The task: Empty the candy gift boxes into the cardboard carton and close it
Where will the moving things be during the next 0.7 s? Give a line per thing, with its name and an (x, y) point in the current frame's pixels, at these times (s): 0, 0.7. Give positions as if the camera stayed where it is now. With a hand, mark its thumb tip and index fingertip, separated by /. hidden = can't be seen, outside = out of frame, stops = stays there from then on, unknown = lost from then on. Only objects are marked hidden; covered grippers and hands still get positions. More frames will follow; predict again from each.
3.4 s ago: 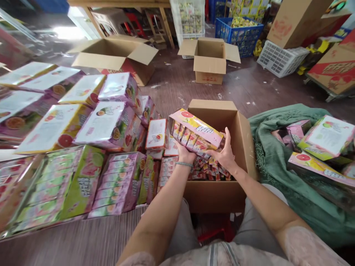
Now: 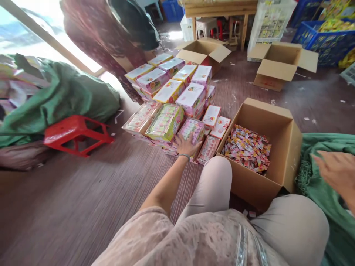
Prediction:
purple passion fruit candy box: (190, 134) (198, 135)

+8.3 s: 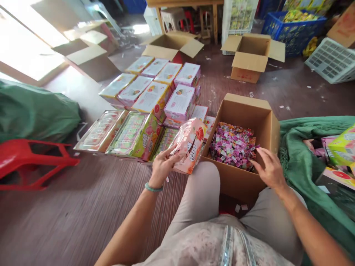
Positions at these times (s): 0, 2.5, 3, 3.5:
peach-pink candy box: (189, 146) (236, 120) (256, 116) (266, 119)
left hand: (183, 153)/(180, 143) (219, 121)/(222, 119) (216, 112)/(221, 115) (224, 108)/(231, 113)

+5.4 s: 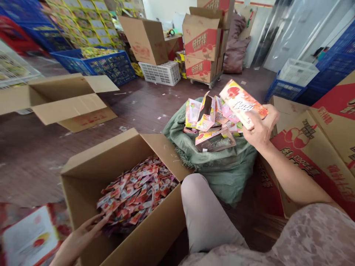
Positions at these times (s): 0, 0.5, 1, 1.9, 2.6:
peach-pink candy box: (244, 103) (227, 120) (211, 132) hidden hidden
small purple candy box: hidden hidden hidden (118, 249) outside
right hand: (244, 123)/(246, 113) (222, 135)/(212, 128) (162, 176)/(154, 168) (153, 190)/(155, 180) (149, 189)/(152, 182)

